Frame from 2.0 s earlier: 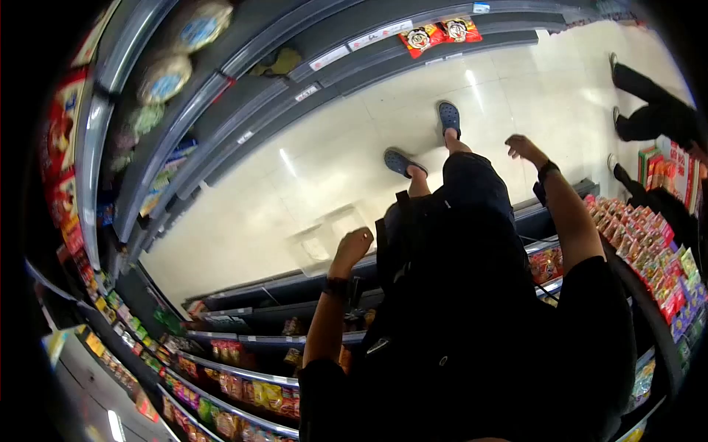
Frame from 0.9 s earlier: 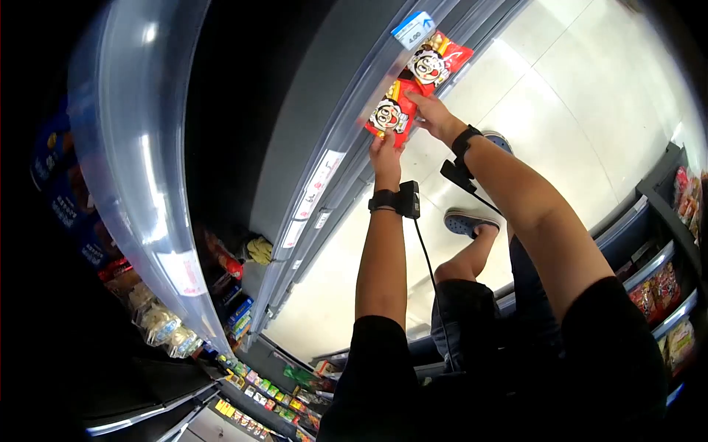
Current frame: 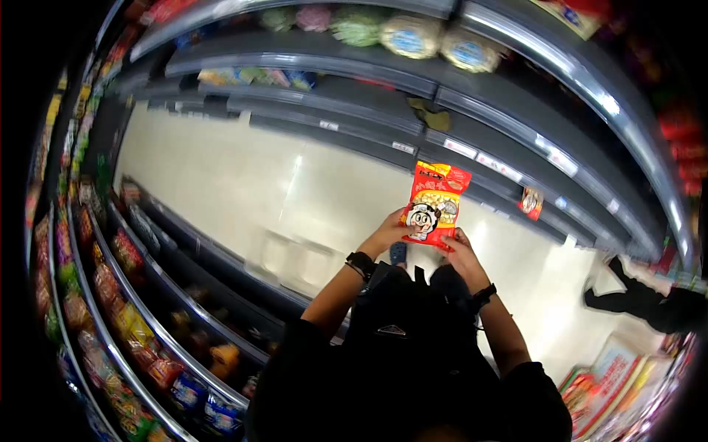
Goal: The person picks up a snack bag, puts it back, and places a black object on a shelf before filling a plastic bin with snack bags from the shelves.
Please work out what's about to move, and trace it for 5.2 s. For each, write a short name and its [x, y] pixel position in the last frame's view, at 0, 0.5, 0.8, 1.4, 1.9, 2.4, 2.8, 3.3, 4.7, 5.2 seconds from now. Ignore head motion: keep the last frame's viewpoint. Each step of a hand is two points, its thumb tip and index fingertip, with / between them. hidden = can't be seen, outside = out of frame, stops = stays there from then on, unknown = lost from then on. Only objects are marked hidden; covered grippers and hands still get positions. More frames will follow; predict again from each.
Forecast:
red snack bag with cartoon face: [435, 204] [382, 129] [383, 99] [393, 79] [347, 79] hidden hidden hidden hidden hidden
red snack bag with cartoon face: [531, 202] [531, 202] [531, 202] [531, 202] [531, 202] [531, 202] [531, 202] [531, 202] [550, 260] [517, 270]
left hand: [420, 229]/[421, 212] [372, 158]/[371, 142] [371, 108]/[365, 96] [359, 66]/[357, 63] [334, 79]/[332, 80] [398, 135]/[388, 138] [420, 221]/[414, 216] [469, 227]/[471, 224] [531, 260]/[534, 252] [498, 285]/[503, 276]
right hand: [444, 238]/[447, 233] [396, 147]/[394, 139] [393, 98]/[389, 97] [404, 72]/[410, 65] [403, 85]/[413, 82] [431, 164]/[437, 180] [476, 257]/[482, 270] [522, 274]/[524, 283] [550, 278]/[551, 267] [499, 298]/[510, 277]

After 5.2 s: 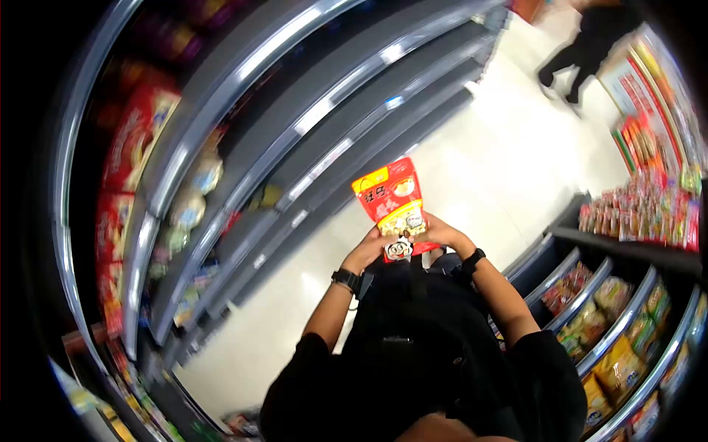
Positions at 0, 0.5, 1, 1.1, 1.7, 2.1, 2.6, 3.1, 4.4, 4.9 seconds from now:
red snack bag with cartoon face: [395, 208] [265, 271] [234, 245] [233, 242] hidden hidden hidden hidden hidden hidden
dark gray and olive cleaning cloth: [265, 197] [265, 197] [265, 197] [265, 197] [265, 197] [265, 197] [265, 197] [273, 187] [347, 171] [361, 156]
left hand: [397, 236]/[400, 220] [267, 277]/[269, 267] [226, 244]/[227, 239] [222, 242]/[222, 236] [225, 254]/[225, 255] [231, 251]/[230, 254] [259, 226]/[256, 214] [282, 188]/[270, 181] [347, 166]/[348, 156] [361, 138]/[355, 131]
right hand: [409, 241]/[402, 215] [280, 278]/[281, 270] [240, 250]/[240, 233] [235, 247]/[234, 231] [240, 238]/[244, 235] [250, 234]/[252, 233] [274, 231]/[274, 224] [334, 245]/[333, 238] [353, 162]/[343, 158] [368, 136]/[357, 150]

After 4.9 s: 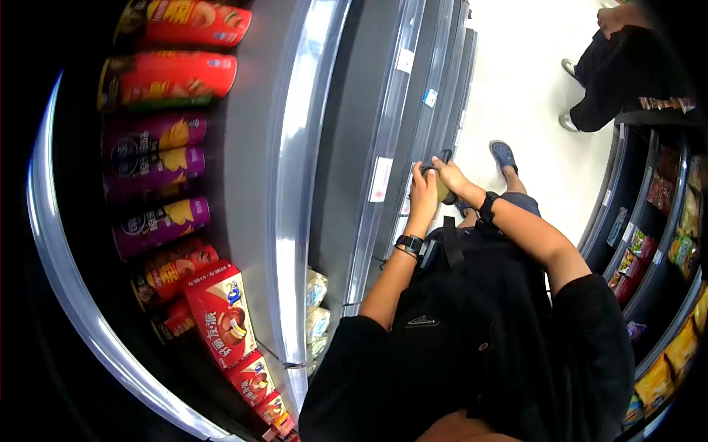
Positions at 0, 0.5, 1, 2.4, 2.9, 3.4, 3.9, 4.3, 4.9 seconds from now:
dark gray and olive cleaning cloth: [440, 180] [458, 148] [469, 116] [563, 133] [557, 50] [535, 18] outside outside outside
left hand: [433, 170]/[419, 161] [437, 150]/[443, 144] [460, 164]/[463, 158] [549, 148]/[540, 161] [559, 53]/[551, 58] [532, 25]/[525, 30] outside outside outside
right hand: [433, 157]/[431, 176] [453, 115]/[449, 131] [463, 118]/[458, 127] [554, 118]/[561, 123] [565, 57]/[566, 55] [546, 26]/[540, 23] outside outside outside

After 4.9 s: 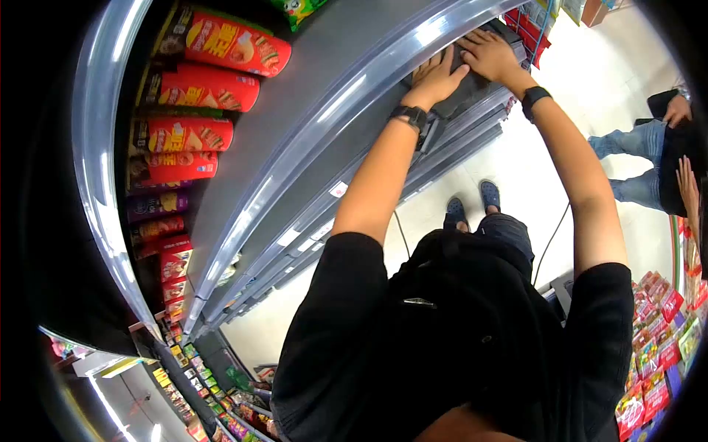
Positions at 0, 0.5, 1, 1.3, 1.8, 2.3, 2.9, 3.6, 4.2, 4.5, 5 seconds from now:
dark gray and olive cleaning cloth: [465, 80] [473, 77] [470, 79] [464, 71] [400, 115] [473, 73] [434, 100] [300, 208] [284, 230] [267, 248] [264, 252]
left hand: [467, 68]/[450, 44] [419, 97]/[407, 81] [209, 367]/[205, 370] [220, 364]/[225, 358] [392, 125]/[381, 109] [472, 58]/[455, 39] [423, 92]/[412, 72] [291, 213]/[286, 195] [271, 232]/[264, 216] [256, 249]/[251, 235] [257, 251]/[251, 237]
right hand: [466, 52]/[457, 34] [463, 47]/[462, 27] [446, 55]/[443, 33] [445, 55]/[441, 33] [380, 116]/[373, 90] [468, 44]/[463, 27] [422, 80]/[420, 58] [290, 210]/[283, 185] [271, 227]/[266, 206] [257, 244]/[251, 226] [256, 246]/[252, 231]

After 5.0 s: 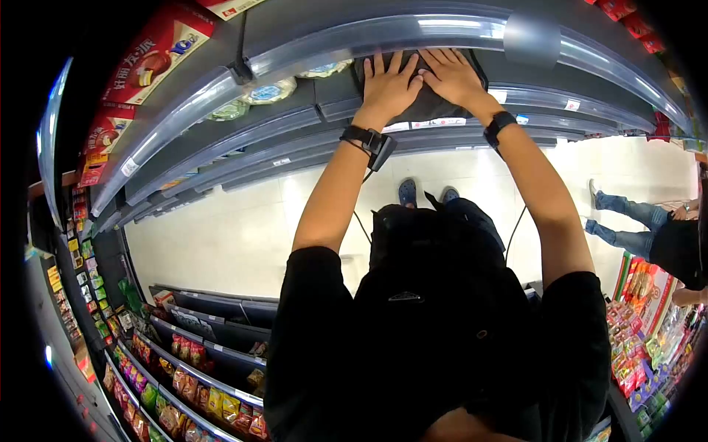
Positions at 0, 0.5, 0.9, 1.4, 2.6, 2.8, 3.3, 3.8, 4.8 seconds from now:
dark gray and olive cleaning cloth: [421, 87] [477, 85] [488, 163] [314, 182] [548, 20] [525, 12] outside [550, 12] [686, 134]
left hand: [421, 78]/[413, 55] [478, 91]/[488, 76] [471, 146]/[474, 133] [236, 169]/[220, 162] [573, 17]/outside [549, 0]/outside outside outside [681, 146]/[686, 146]
right hand: [424, 71]/[425, 49] [495, 84]/[488, 73] [492, 138]/[482, 134] [275, 105]/[265, 81] [590, 23]/[579, 6] [561, 6]/outside outside [572, 10]/outside [687, 154]/[690, 147]

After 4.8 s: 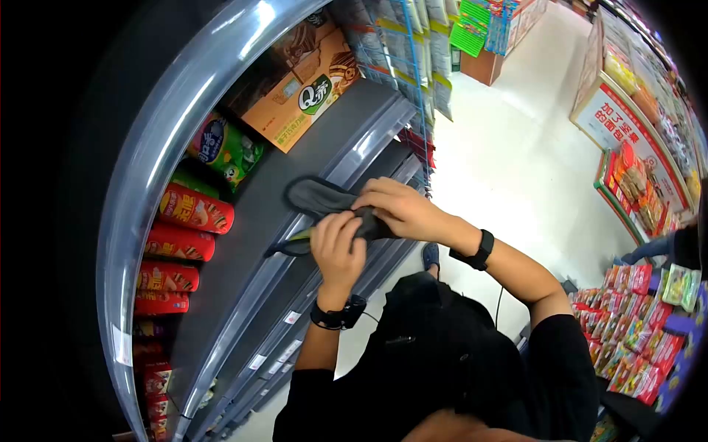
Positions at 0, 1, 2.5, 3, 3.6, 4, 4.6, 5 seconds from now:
dark gray and olive cleaning cloth: [332, 212] [465, 233] [253, 363] hidden hidden hidden hidden hidden
left hand: [354, 234]/[357, 220] [488, 357]/[483, 355] [462, 391]/[466, 389] unknown
right hand: [378, 214]/[360, 206] [454, 224]/[448, 225] [250, 357]/[241, 354] unknown

